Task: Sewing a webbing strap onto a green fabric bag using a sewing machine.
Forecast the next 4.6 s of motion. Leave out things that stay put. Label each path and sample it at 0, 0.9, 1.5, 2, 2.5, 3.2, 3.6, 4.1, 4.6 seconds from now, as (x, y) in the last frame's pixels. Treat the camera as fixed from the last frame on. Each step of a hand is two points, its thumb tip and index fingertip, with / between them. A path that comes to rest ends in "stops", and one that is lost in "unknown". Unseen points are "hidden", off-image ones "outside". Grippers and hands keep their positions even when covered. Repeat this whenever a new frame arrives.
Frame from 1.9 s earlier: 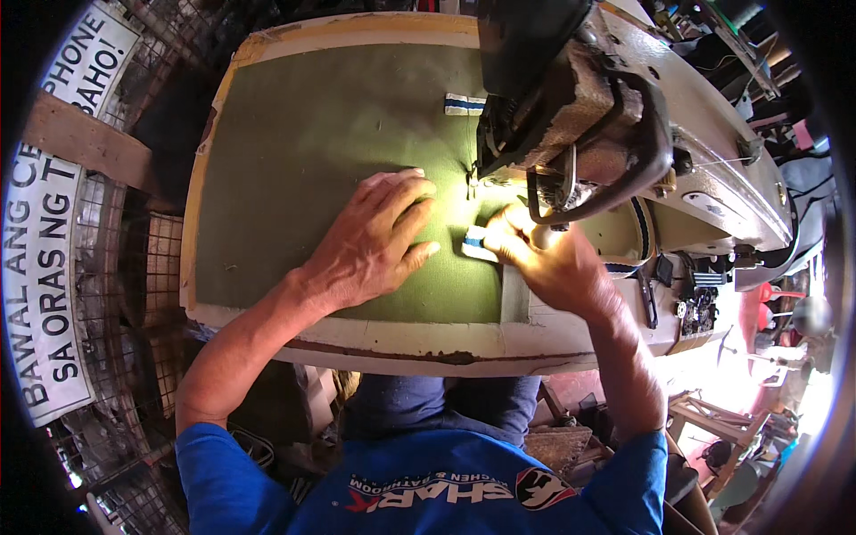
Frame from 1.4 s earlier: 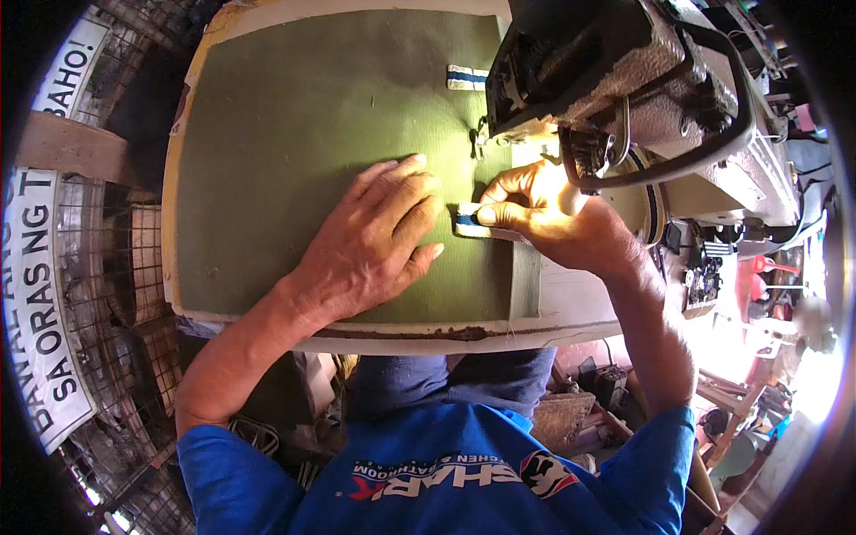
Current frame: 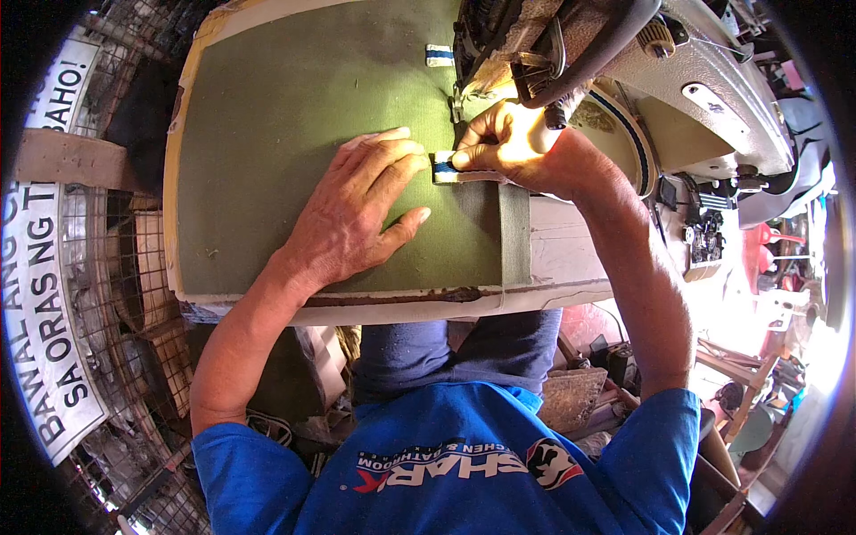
left hand: (413, 209)/(423, 159) (420, 210)/(444, 178) (429, 190)/(445, 172) (419, 194)/(446, 174) (438, 203)/(450, 179) (442, 244)/(451, 174) (448, 252)/(450, 175) stops
right hand: (458, 165)/(466, 164) (462, 164)/(471, 157) (475, 193)/(476, 173) (485, 216)/(466, 182) (493, 189)/(483, 163) (483, 192)/(481, 171) (484, 195)/(482, 170) (505, 135)/(497, 121) (497, 120)/(501, 113)

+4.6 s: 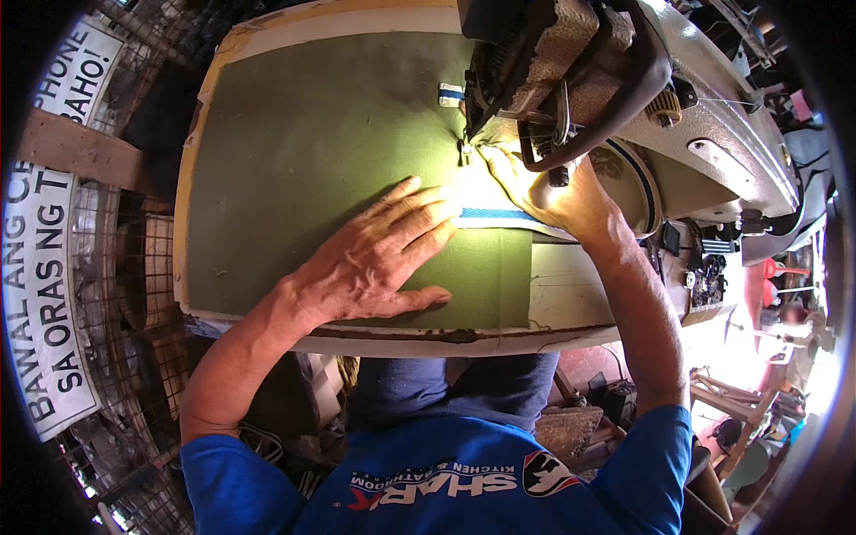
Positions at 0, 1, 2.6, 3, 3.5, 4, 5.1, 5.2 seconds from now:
green fabric bag panel: (350, 166) (355, 136) (347, 139) (346, 141) (344, 139) (348, 132) stops
blue and white striped webbing strap: (653, 203) (648, 187) (650, 191) (651, 191) (649, 185) (653, 191) stops
left hand: (449, 295)/(458, 219) (446, 249)/(456, 178) (439, 234)/(451, 169) (436, 215)/(456, 184) (449, 230)/(460, 189) (450, 227)/(458, 187) (440, 222)/(459, 180) (439, 223)/(461, 178)
right hand: (505, 164)/(510, 157) (502, 194)/(507, 185) (483, 202)/(482, 189) (485, 203)/(477, 184) (474, 241)/(475, 185) (477, 234)/(481, 179) (499, 219)/(502, 204) (498, 218)/(499, 201)

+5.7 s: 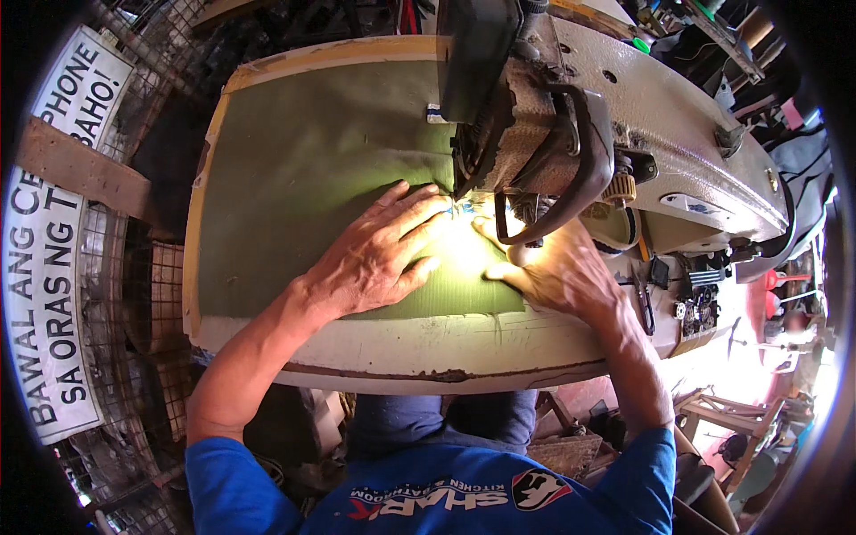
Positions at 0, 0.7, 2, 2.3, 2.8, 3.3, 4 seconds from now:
green fabric bag panel: (348, 179) (346, 176) (349, 170) (344, 177) (407, 324) (413, 318) (414, 312)
blue and white striped webbing strap: (633, 231) (632, 229) (628, 230) (632, 225) (385, 58) (388, 59) (399, 58)
left hand: (430, 258)/(448, 220) (430, 251)/(449, 214) (435, 245)/(446, 207) (432, 240)/(446, 203) (448, 265)/(443, 226) (430, 266)/(438, 224) (430, 271)/(440, 223)
right hand: (504, 270)/(514, 253) (783, 236)/(799, 218) (783, 185)/(778, 158) (787, 220)/(780, 214) (789, 212)/(782, 204) (784, 206)/(783, 203) (781, 168)/(778, 163)

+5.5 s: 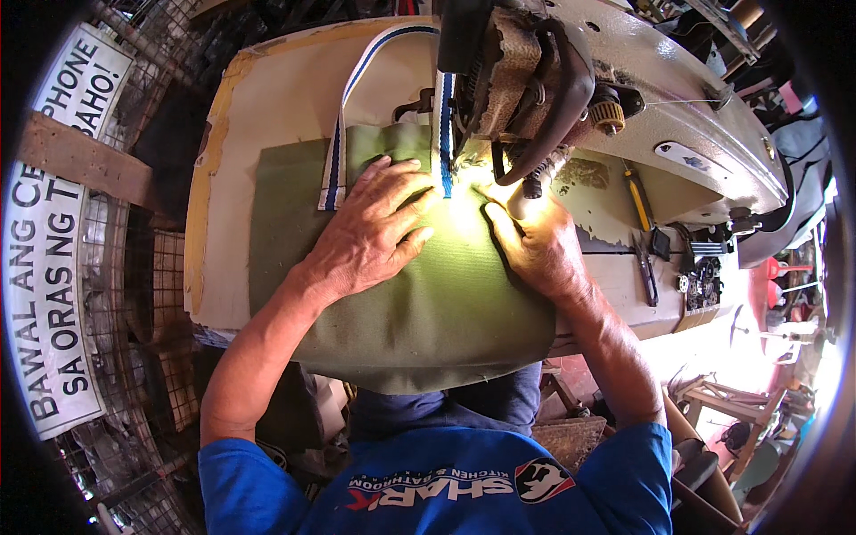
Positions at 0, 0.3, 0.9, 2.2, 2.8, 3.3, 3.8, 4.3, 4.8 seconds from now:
green fabric bag panel: (415, 270) (415, 269) (425, 278) (399, 262) (399, 263) (403, 262) (392, 273) (385, 239) (401, 241)
blue and white striped webbing strap: (395, 31) (395, 30) (392, 32) (401, 19) (400, 18) (388, 22) (388, 28) (399, 21) (376, 34)
dark sewing machine handwheel: (788, 194) (788, 194) (788, 194) (780, 164) (785, 178) (786, 204) stops
left hand: (425, 231)/(440, 195) (423, 232)/(441, 195) (430, 243)/(445, 191) (435, 228)/(446, 170) (435, 229)/(443, 173) (402, 227)/(417, 171) (302, 365)/(284, 329) (210, 359)/(171, 283) (414, 323)/(383, 316)
right hand: (493, 218)/(489, 204) (486, 223)/(478, 199) (477, 232)/(464, 199) (775, 140)/(768, 119) (779, 175)/(780, 158) (673, 295)/(705, 272) (516, 366)/(497, 356) (539, 267)/(545, 259) (568, 327)/(606, 288)

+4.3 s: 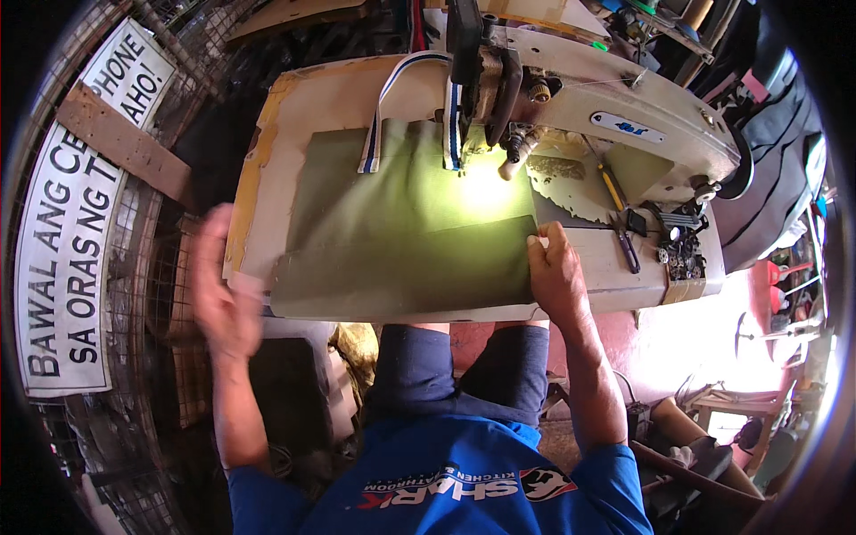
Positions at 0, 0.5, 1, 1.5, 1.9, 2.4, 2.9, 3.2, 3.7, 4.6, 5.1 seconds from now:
green fabric bag panel: (408, 221) (422, 217) (504, 233) (487, 233) (487, 237) (486, 235) (496, 224) (497, 221) (495, 225) (500, 226) (473, 201)
blue and white striped webbing strap: (421, 56) (408, 64) (284, 202) (282, 198) (285, 199) (289, 203) (281, 199) (280, 199) (278, 200) (277, 202) (404, 347)
left hand: (263, 281)/(239, 220) (431, 284)/(405, 280) (457, 216)/(457, 194) (441, 193)/(449, 169) (438, 197)/(459, 180) (432, 200)/(458, 181) (430, 192)/(455, 177) (432, 189)/(455, 176) (432, 180)/(454, 162) (432, 174)/(454, 160) (442, 215)/(438, 184)
right hand: (532, 239)/(537, 235) (558, 275)/(587, 246) (585, 233)/(587, 188) (482, 218)/(473, 186) (488, 223)/(474, 191) (486, 218)/(477, 190) (629, 223)/(629, 195) (738, 116)/(736, 108) (740, 124)/(737, 128) (681, 284)/(690, 266) (579, 164)/(568, 142)

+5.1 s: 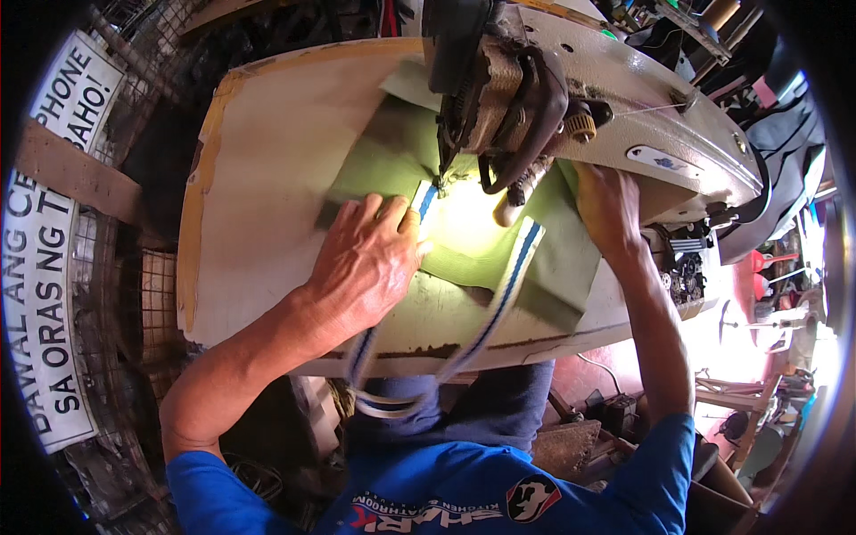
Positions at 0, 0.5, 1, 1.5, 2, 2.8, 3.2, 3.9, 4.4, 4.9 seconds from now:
green fabric bag panel: (455, 225) (453, 198) (445, 189) (446, 198) (457, 199) (457, 196) (458, 199) (375, 168) stops
blue and white striped webbing strap: (381, 404) (475, 388) (473, 384) (481, 382) (483, 387) (483, 385) (485, 386) (590, 187) (604, 179) (606, 183)
left hand: (417, 246)/(412, 206) (427, 243)/(428, 188) (430, 260)/(429, 206) (429, 253)/(432, 193) (433, 245)/(431, 183) (436, 240)/(429, 175) (425, 227)/(422, 167) (425, 247)/(430, 195) (434, 253)/(430, 203) (432, 250)/(430, 204)
right hand: (581, 175)/(569, 149) (493, 241)/(488, 208) (464, 255)/(460, 215) (462, 244)/(473, 225) (735, 216)/(738, 189) (759, 200)/(755, 188) (756, 207)/(764, 198) (601, 206)/(605, 172) (650, 263)/(674, 237) (658, 264)/(684, 245)

